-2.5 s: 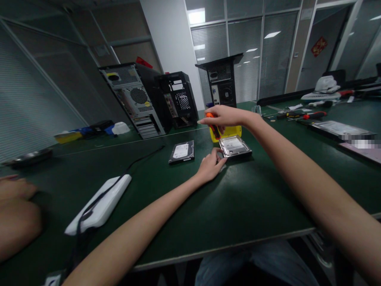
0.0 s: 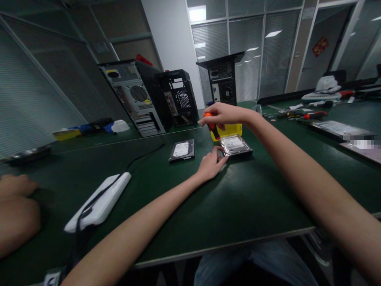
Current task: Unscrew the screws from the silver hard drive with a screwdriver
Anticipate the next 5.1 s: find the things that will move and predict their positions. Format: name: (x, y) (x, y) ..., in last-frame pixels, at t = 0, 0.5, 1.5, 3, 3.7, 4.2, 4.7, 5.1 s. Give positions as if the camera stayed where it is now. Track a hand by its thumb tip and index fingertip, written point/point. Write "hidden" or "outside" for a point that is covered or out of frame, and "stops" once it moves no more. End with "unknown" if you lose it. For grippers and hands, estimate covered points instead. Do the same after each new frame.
orange and black screwdriver: (214, 129) (216, 129) (218, 128) (220, 126) (220, 126) (237, 96) (261, 137) (250, 143)
right hand: (200, 124)/(205, 128) (203, 122)/(205, 125) (203, 123)/(204, 124) (205, 122)/(208, 125) (205, 122)/(205, 122) (243, 71)/(238, 84) (255, 125)/(257, 128) (248, 129)/(250, 130)

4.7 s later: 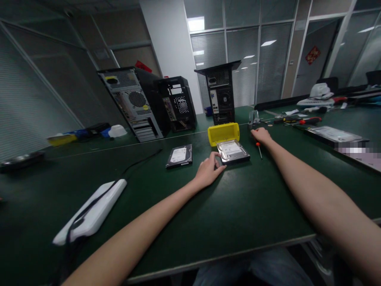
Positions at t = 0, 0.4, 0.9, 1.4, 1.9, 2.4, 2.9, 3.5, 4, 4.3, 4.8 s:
orange and black screwdriver: (258, 144) (247, 151) stops
yellow plastic box: (224, 134) (224, 134) (223, 135) (230, 133) (238, 133) stops
right hand: (253, 131)/(255, 133) (247, 135)/(248, 135) (240, 138)/(239, 138) (245, 138)/(246, 136) (252, 127)/(253, 122) (243, 137)/(241, 136) (243, 138)/(240, 133) (241, 140)/(237, 137) (243, 138)/(244, 135) (244, 137)/(242, 137) (247, 140)/(246, 140)

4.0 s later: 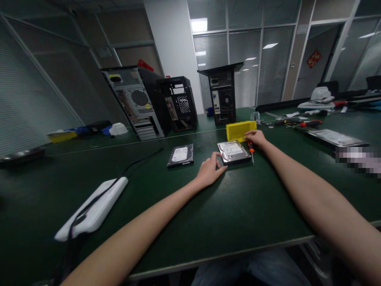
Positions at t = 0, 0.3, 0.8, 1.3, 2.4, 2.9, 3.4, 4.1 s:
left hand: (227, 167)/(223, 159) (226, 167)/(224, 159) (226, 167)/(224, 159) (226, 167)/(223, 159) (227, 168)/(222, 155) (213, 153)/(214, 151) (215, 149)/(216, 146) (216, 150)/(217, 146)
right hand: (244, 139)/(245, 135) (245, 138)/(244, 137) (248, 141)/(248, 141) (248, 142)/(247, 142) (224, 141)/(223, 141) (224, 149)/(221, 148) stops

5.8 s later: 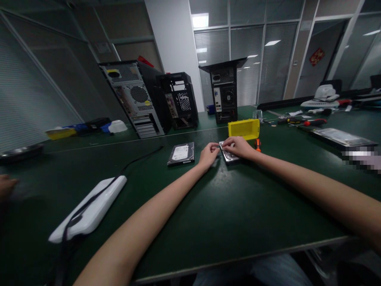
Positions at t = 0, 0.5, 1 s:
left hand: (219, 149)/(219, 146) (220, 152)/(221, 149) (219, 155)/(220, 154)

